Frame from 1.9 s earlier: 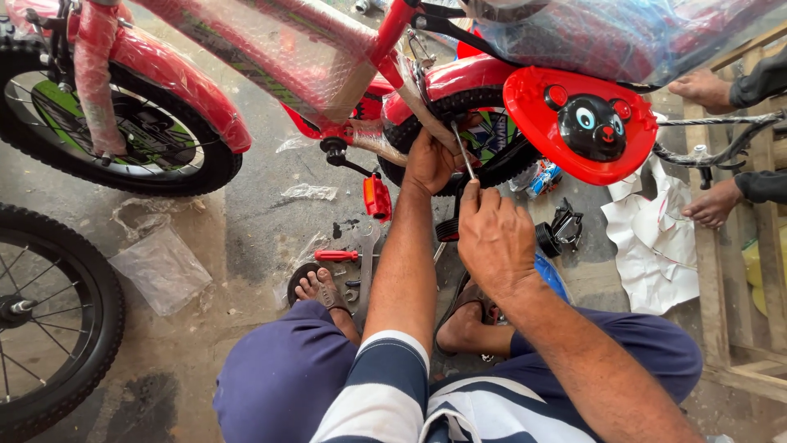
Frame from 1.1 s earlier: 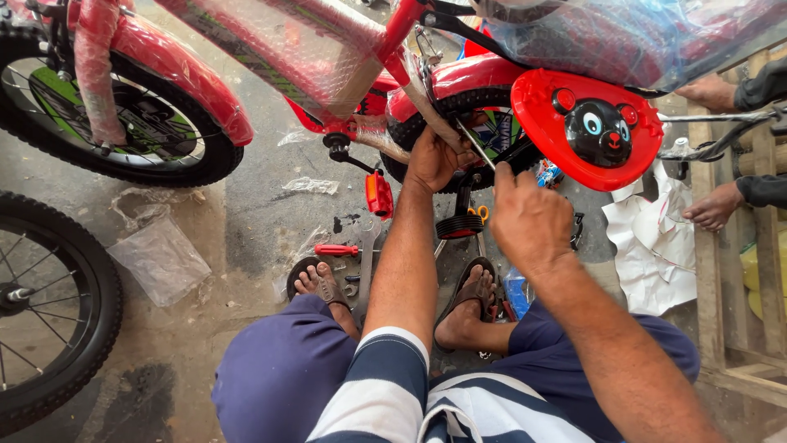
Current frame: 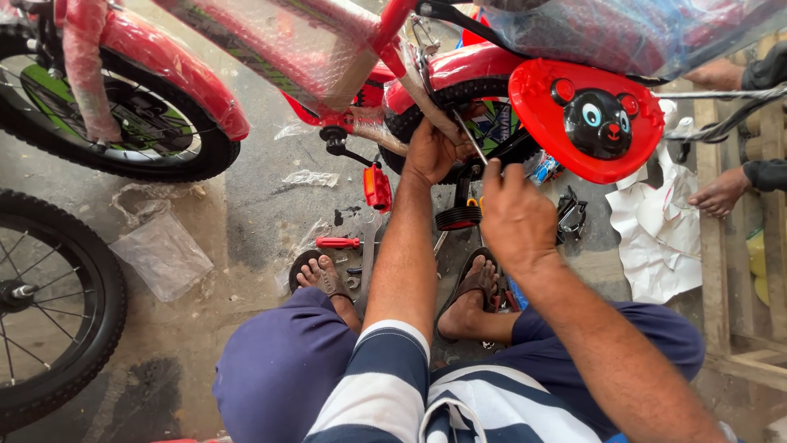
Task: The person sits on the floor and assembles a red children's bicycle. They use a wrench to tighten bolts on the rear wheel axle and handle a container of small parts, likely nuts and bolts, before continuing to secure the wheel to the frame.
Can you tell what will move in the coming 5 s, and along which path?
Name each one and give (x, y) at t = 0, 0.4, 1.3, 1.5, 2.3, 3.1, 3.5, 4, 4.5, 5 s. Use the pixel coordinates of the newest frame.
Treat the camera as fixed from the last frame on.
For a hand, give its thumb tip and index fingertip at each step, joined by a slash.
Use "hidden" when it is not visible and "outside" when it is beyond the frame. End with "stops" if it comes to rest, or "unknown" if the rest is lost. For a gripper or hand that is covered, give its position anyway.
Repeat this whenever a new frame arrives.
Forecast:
red children's bicycle: (375, 59) (377, 60) (374, 62) (372, 60) (376, 54) (370, 51) (358, 60) (358, 48) (363, 54) (375, 52)
long screwdriver with orange-brown handle: (484, 161) (503, 146) (499, 131) (500, 127) (500, 129) (499, 138) (542, 204) (512, 255) (479, 179) (424, 166)
left hand: (438, 107)/(470, 103) (441, 109)/(465, 110) (437, 114)/(459, 118) (436, 117)/(456, 121) (434, 117)/(455, 121) (419, 116)/(453, 115) (448, 118)/(456, 127) (442, 123)/(452, 115) (415, 118)/(455, 111) (419, 122)/(462, 120)
right hand: (495, 192)/(499, 165) (525, 169)/(522, 145) (523, 149)/(522, 134) (525, 138)/(524, 133) (510, 137)/(522, 137) (513, 159)/(519, 128) (558, 225)/(555, 218) (503, 255)/(504, 241) (481, 176)/(467, 169) (423, 150)/(416, 150)

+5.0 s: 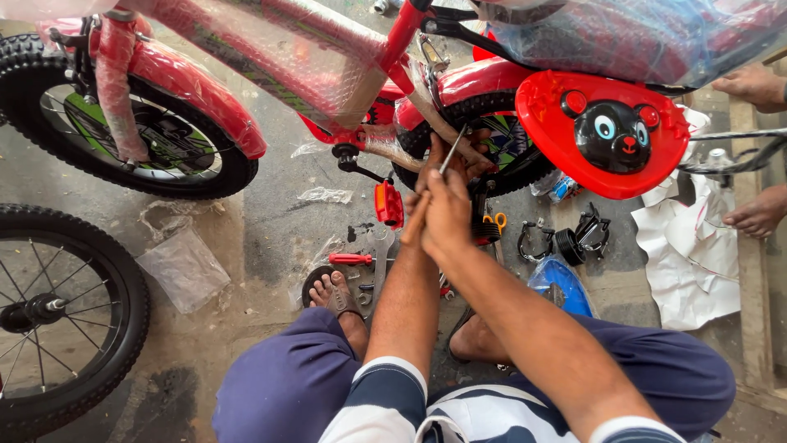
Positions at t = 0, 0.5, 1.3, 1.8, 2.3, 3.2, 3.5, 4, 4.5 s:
red children's bicycle: (385, 76) (388, 71) (377, 89) (368, 87) (368, 81) (368, 82) (366, 76) stops
long screwdriver with orange-brown handle: (434, 185) (420, 163) (534, 243) (464, 263) stops
left hand: (428, 142)/(471, 139) (447, 139)/(481, 139) (460, 142)/(467, 153) (457, 141)/(465, 149) (464, 139)/(473, 141) stops
right hand: (433, 170)/(426, 169) (427, 140)/(409, 148) (523, 236)/(518, 244) (527, 204)/(559, 194) (488, 216)/(490, 217) (541, 168)/(545, 162) (506, 204)/(512, 206) (505, 195)/(512, 200) (546, 160)/(555, 145)

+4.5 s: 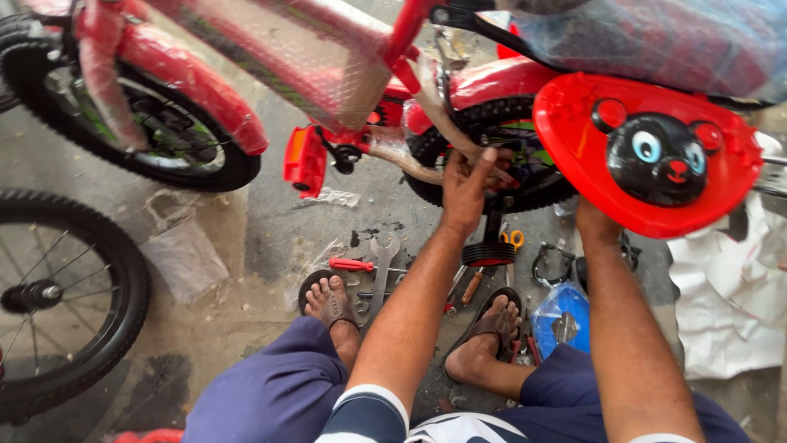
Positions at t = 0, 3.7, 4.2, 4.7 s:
red children's bicycle: (391, 69) (410, 80) (468, 83) (492, 87)
left hand: (489, 150)/(489, 143) (387, 207)/(354, 183) (546, 96)/(592, 34) (571, 72)/(595, 7)
right hand: (583, 176)/(595, 161) (638, 81)/(683, 19) (637, 75)/(665, 14) unknown

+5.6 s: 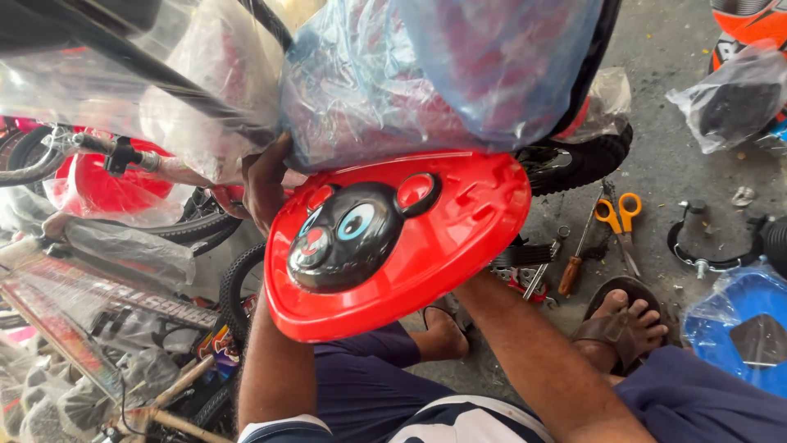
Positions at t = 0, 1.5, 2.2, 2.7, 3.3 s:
red children's bicycle: (301, 185) (299, 198) (337, 181) (367, 177) (349, 191)
left hand: (335, 167)/(281, 137) (347, 215)/(300, 155) (365, 224)/(348, 191) (400, 203)/(379, 192) (422, 231)/(411, 224)
right hand: (393, 217)/(396, 196) (429, 194)/(432, 173) (452, 191)/(463, 178) (442, 211)/(460, 189) (488, 365)/(500, 359)

